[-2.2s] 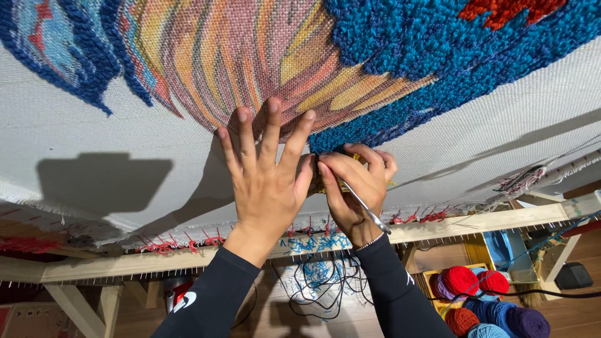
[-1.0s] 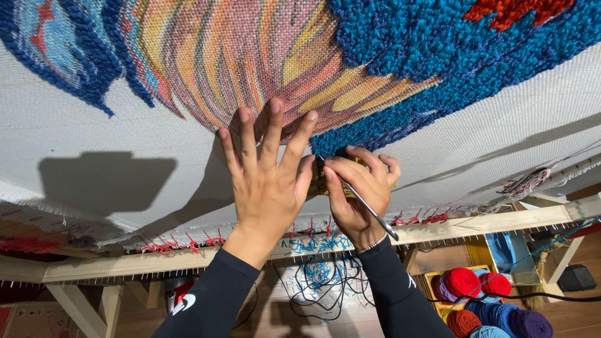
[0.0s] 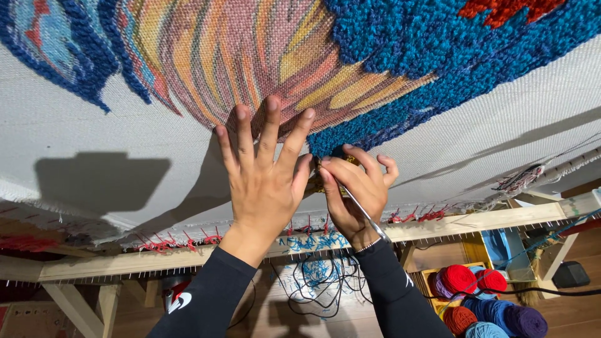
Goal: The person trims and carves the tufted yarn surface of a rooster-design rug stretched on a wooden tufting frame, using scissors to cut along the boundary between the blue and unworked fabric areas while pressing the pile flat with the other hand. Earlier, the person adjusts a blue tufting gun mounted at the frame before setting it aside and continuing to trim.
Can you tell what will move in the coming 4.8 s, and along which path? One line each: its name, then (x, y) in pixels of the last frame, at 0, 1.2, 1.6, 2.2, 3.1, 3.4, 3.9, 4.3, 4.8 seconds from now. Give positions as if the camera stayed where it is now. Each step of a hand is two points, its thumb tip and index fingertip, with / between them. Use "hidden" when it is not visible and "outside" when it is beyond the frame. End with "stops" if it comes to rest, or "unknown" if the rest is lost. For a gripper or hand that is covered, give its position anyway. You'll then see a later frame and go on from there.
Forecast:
small silver metal scissors: (360, 207) (355, 204) (358, 206) (355, 203) (356, 206) (356, 203) (347, 198) (359, 206) (359, 201)
left hand: (311, 157)/(311, 115) (311, 158)/(311, 116) (311, 157)/(311, 116) (305, 149)/(300, 108) (306, 152)/(301, 111) (307, 151)/(302, 111) (306, 151)/(301, 111) (306, 153)/(298, 112) (307, 157)/(301, 119)
right hand: (323, 170)/(326, 165) (319, 165)/(322, 159) (322, 168)/(324, 163) (317, 163)/(320, 158) (319, 166)/(321, 160) (320, 165)/(322, 161) (315, 156)/(317, 148) (320, 168)/(323, 163) (320, 166)/(322, 161)

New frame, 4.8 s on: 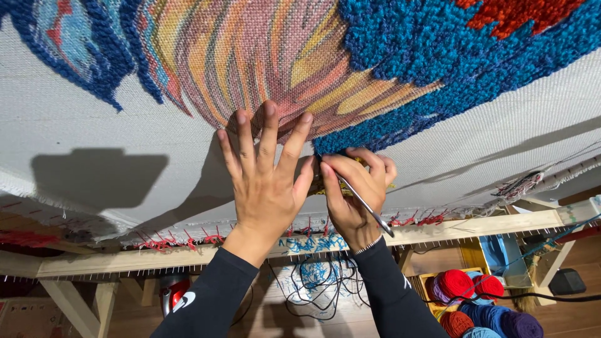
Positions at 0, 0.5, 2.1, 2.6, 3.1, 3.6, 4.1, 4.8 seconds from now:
small silver metal scissors: (362, 202) (412, 227) (320, 196) (324, 167) (336, 142) (432, 170) (409, 169) (398, 177)
left hand: (311, 158)/(307, 119) (316, 194)/(302, 157) (334, 193)/(326, 201) (315, 176)/(317, 173) (327, 160)/(325, 142) (339, 174)/(335, 149) (340, 138)/(321, 75) (347, 137)/(319, 72)
right hand: (324, 167)/(326, 162) (372, 203)/(372, 194) unknown

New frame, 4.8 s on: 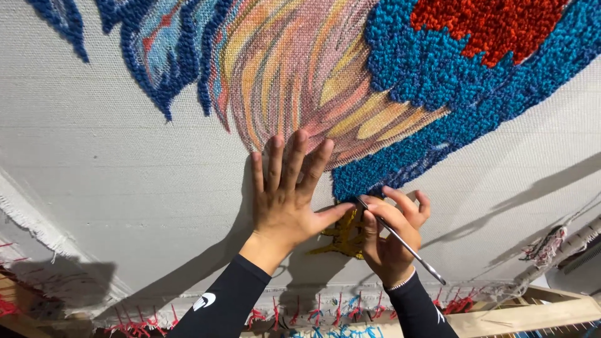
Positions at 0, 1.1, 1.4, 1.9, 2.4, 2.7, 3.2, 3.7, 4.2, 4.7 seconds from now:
left hand: (351, 204)/(327, 146) (343, 192)/(324, 143) (342, 192)/(323, 144) (344, 192)/(325, 146) (344, 192)/(326, 147) (344, 192)/(326, 147) (344, 194)/(326, 146) (345, 196)/(326, 147) stops
right hand: (367, 211)/(372, 207) (358, 205)/(359, 200) (356, 206)/(358, 200) (358, 205)/(360, 201) (359, 207)/(363, 202) (362, 210)/(366, 205) (355, 204)/(357, 198) (362, 207)/(365, 203) (357, 205)/(358, 199) (361, 213)/(364, 207)

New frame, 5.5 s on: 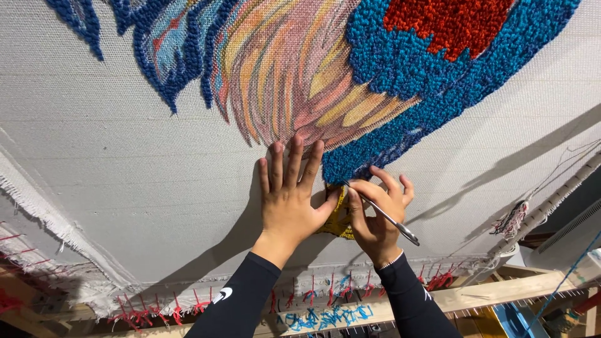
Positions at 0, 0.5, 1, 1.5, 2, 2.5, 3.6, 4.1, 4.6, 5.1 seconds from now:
small silver metal scissors: (388, 218) (392, 216) (391, 225) (381, 227) (384, 226) (380, 220) (385, 222) (378, 225) (379, 223) (387, 226)

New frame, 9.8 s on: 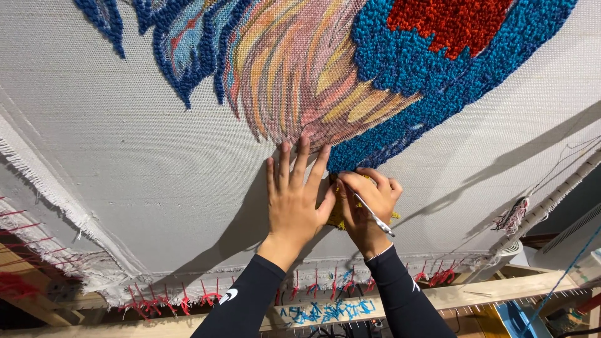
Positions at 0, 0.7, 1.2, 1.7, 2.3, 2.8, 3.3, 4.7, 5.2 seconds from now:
left hand: (332, 187)/(326, 148) (328, 181)/(318, 147) (328, 177)/(316, 146) (326, 174)/(317, 145) (326, 178)/(317, 145) (327, 180)/(318, 147) (327, 181)/(319, 146) (333, 194)/(328, 162) (331, 200)/(332, 169)

